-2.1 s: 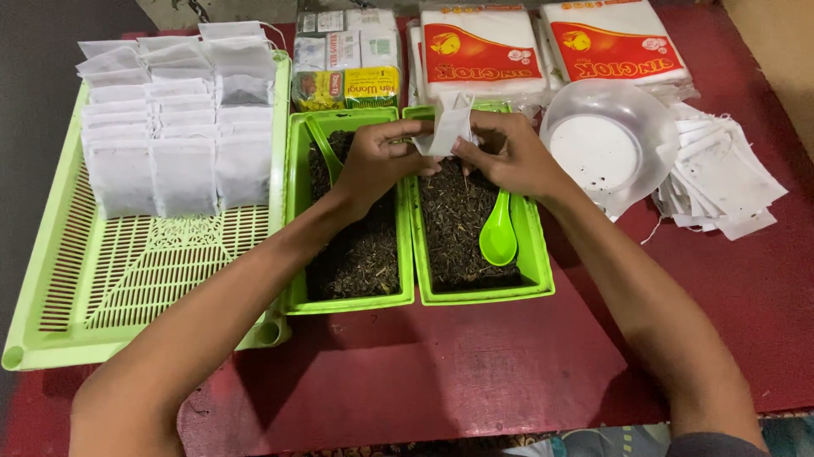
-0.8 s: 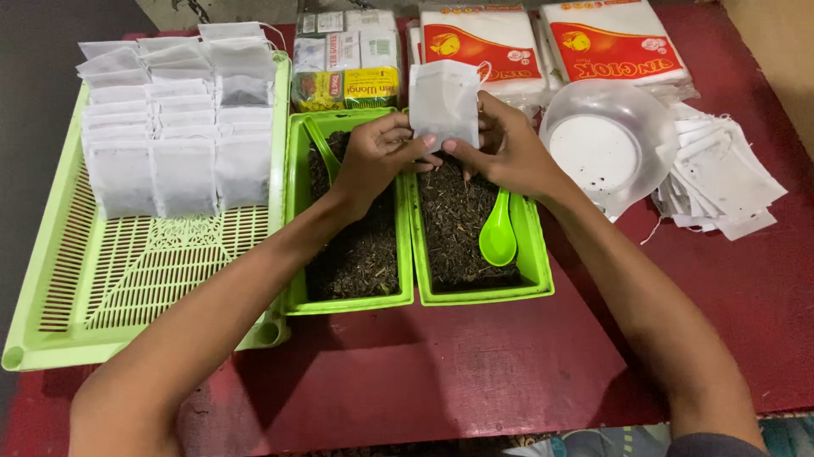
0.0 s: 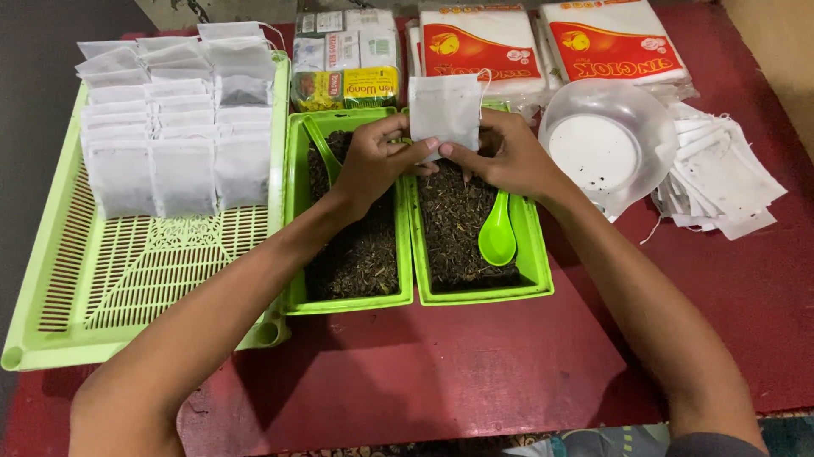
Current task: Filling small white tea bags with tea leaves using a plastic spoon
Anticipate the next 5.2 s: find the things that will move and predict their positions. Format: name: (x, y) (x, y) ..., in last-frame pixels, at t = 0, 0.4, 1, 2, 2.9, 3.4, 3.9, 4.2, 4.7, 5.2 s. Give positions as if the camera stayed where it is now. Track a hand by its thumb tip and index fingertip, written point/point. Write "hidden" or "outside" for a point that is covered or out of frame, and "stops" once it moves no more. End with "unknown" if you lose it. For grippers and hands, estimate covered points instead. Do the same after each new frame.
small white tea bag: (444, 114) (434, 125) (435, 111) (440, 124) (445, 142) (449, 141) (433, 124) (434, 124) (436, 132) (440, 135)
left hand: (437, 141)/(434, 133) (429, 146)/(430, 134) (430, 134)/(427, 123) (433, 137)/(426, 135) (441, 152)/(421, 130) (428, 138)/(431, 122) (409, 113)/(412, 108) (413, 118)/(418, 110) (411, 116)/(419, 123) (418, 122)/(426, 117)
right hand: (449, 150)/(448, 146) (448, 149)/(447, 143) (453, 145)/(440, 135) (462, 134)/(441, 115) (457, 148)/(469, 138) (474, 129)/(468, 114) (506, 186)/(511, 158) (529, 200)/(544, 177) (512, 217)/(505, 221) (511, 223)/(503, 224)

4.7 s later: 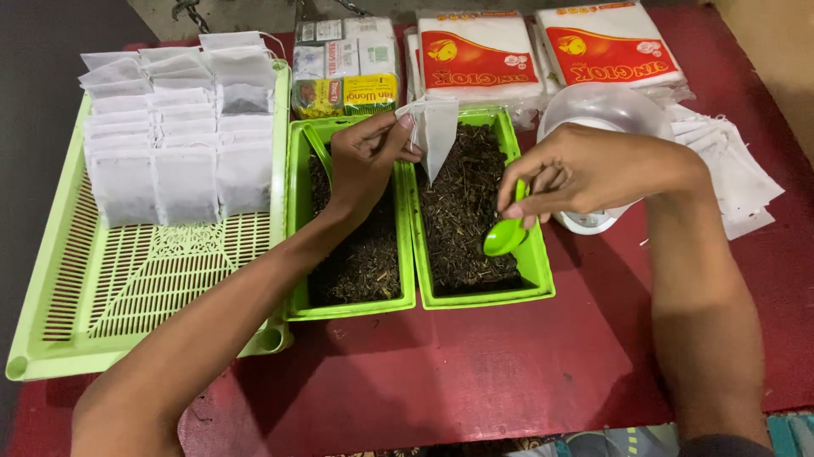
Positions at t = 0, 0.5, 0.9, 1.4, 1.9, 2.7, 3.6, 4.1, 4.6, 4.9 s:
small white tea bag: (435, 136) (440, 140) (440, 139) (441, 139) (438, 139) (437, 139) (446, 160) (457, 175) (459, 167) (444, 146)
green plastic spoon: (510, 226) (507, 221) (523, 158) (511, 142) (510, 146) (515, 134) (542, 120) (544, 140) (514, 137) (498, 122)
left hand: (411, 121)/(418, 128) (417, 127)/(425, 122) (420, 130)/(422, 128) (422, 136)/(423, 134) (419, 132)/(418, 130) (415, 130)/(420, 123) (443, 155)/(446, 147) (456, 182)/(464, 167) (454, 180)/(463, 163) (451, 158)/(448, 143)
right hand: (512, 219)/(505, 223) (511, 225)/(503, 226) (528, 156)/(530, 157) (521, 147)/(510, 142) (526, 152)/(510, 148) (532, 132)/(523, 129) (566, 93)/(568, 78) (557, 93)/(558, 78) (514, 121)/(511, 90) (503, 130)/(498, 89)

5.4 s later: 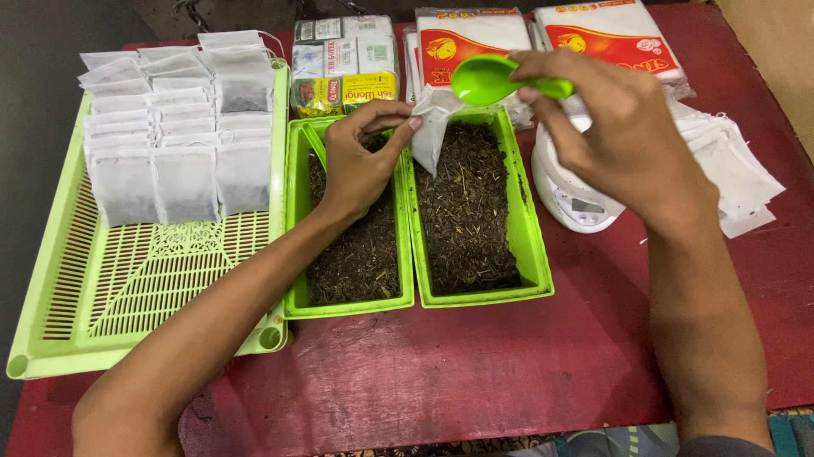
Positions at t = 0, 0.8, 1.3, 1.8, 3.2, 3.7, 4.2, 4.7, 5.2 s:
green plastic spoon: (505, 80) (495, 128) (517, 147) (490, 241) (514, 139) (481, 189) (485, 173) (494, 160) (489, 155)
right hand: (528, 97)/(523, 72) (517, 130)/(495, 122) (527, 135)/(527, 122) (483, 230)/(494, 232) (526, 135)/(525, 130) (481, 184)/(485, 186) (487, 166)/(491, 167) (499, 154)/(503, 150) (497, 152)/(496, 145)

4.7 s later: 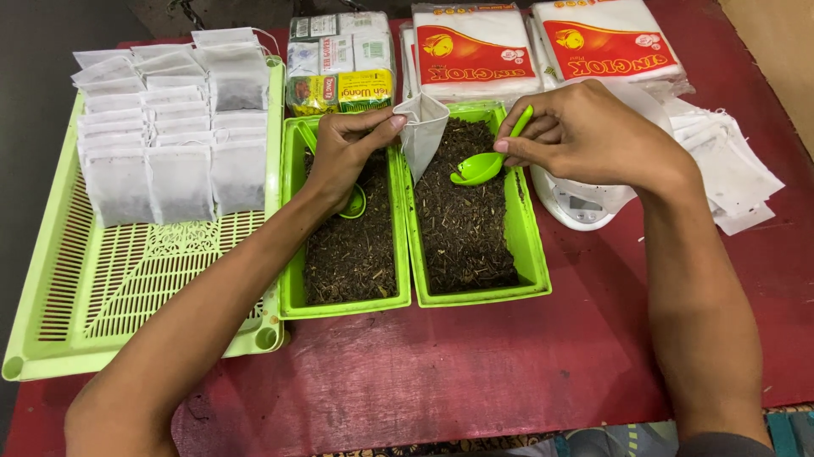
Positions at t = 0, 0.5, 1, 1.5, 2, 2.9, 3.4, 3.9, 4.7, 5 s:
small white tea bag: (422, 132) (422, 132) (423, 134) (423, 134) (423, 135) (430, 147) (432, 147) (430, 143) (420, 123) (429, 126)
green plastic spoon: (491, 159) (486, 154) (500, 149) (522, 127) (536, 86) (515, 87) (486, 94) (481, 90) (522, 146) (528, 167)
right hand: (496, 153)/(500, 148) (494, 150)/(494, 144) (511, 142)/(507, 140) (539, 118)/(537, 112) (555, 75)/(562, 69) (536, 85)/(541, 67) (509, 111)/(506, 90) (532, 115)/(501, 109) (527, 141)/(549, 135) (527, 150)/(534, 149)

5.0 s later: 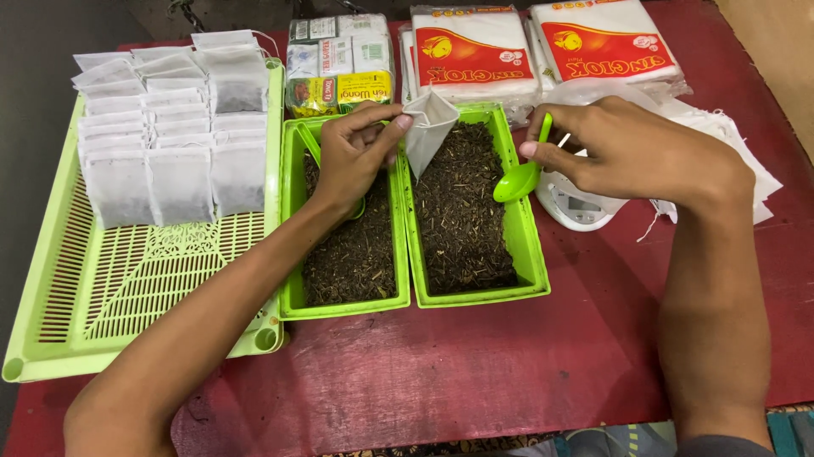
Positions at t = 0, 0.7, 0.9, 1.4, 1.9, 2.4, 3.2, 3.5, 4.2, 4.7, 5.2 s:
small white tea bag: (427, 128) (424, 131) (427, 129) (428, 133) (427, 134) (428, 135) (429, 142) (415, 131) (396, 108) (386, 104) (403, 116)
green plastic spoon: (527, 169) (512, 154) (512, 152) (509, 153) (502, 147) (522, 78) (478, 84) (507, 80) (465, 110) (441, 117) (482, 141)
left hand: (406, 125)/(409, 113) (399, 119)/(396, 113) (406, 126)/(403, 108) (409, 132)/(414, 114) (412, 130)/(412, 118) (411, 130)/(419, 127) (414, 131)/(413, 117) (395, 117)/(400, 111) (377, 105)/(375, 96) (364, 100)/(363, 96) (386, 108)/(383, 103)
right hand: (525, 153)/(532, 151) (515, 142)/(527, 138) (518, 141)/(534, 134) (518, 138)/(515, 135) (516, 127)/(513, 132) (551, 59)/(555, 56) (520, 115)/(499, 97) (529, 97)/(520, 74) (482, 124)/(467, 111) (472, 138)/(448, 126) (511, 157)/(479, 149)

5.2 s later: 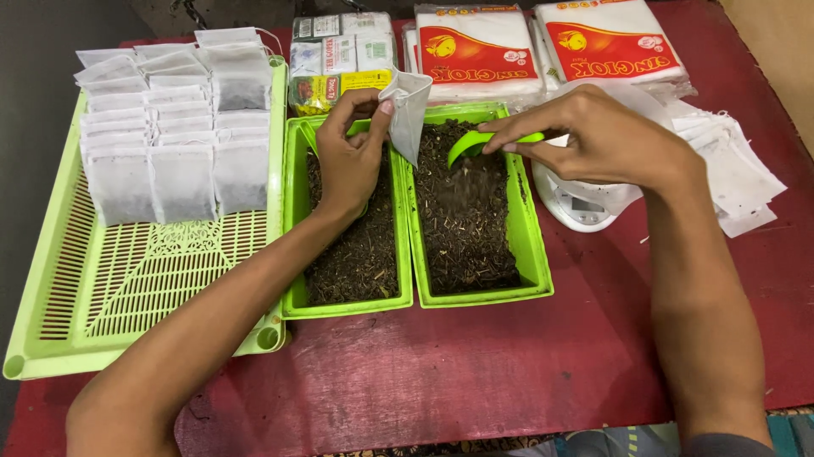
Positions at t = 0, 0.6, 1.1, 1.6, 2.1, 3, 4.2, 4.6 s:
small white tea bag: (407, 114) (409, 113) (397, 112) (394, 111) (415, 129) (418, 129) (435, 142) (436, 149)
green plastic spoon: (486, 140) (482, 212) (468, 159) (493, 178) (474, 226) (506, 178) (532, 74) (505, 90)
left hand: (390, 106)/(387, 101) (392, 111)/(390, 104) (371, 102)/(368, 99) (371, 104)/(365, 99) (390, 119)/(389, 106) (398, 117)/(399, 109) (417, 129)/(416, 118) (420, 130)/(422, 126)
right hand: (515, 156)/(483, 148) (494, 210)/(485, 208) (467, 140)/(492, 165) (499, 145)/(502, 164) (469, 199)/(475, 213) (516, 158)/(521, 171) (571, 62)/(565, 52) (542, 99)/(530, 74)

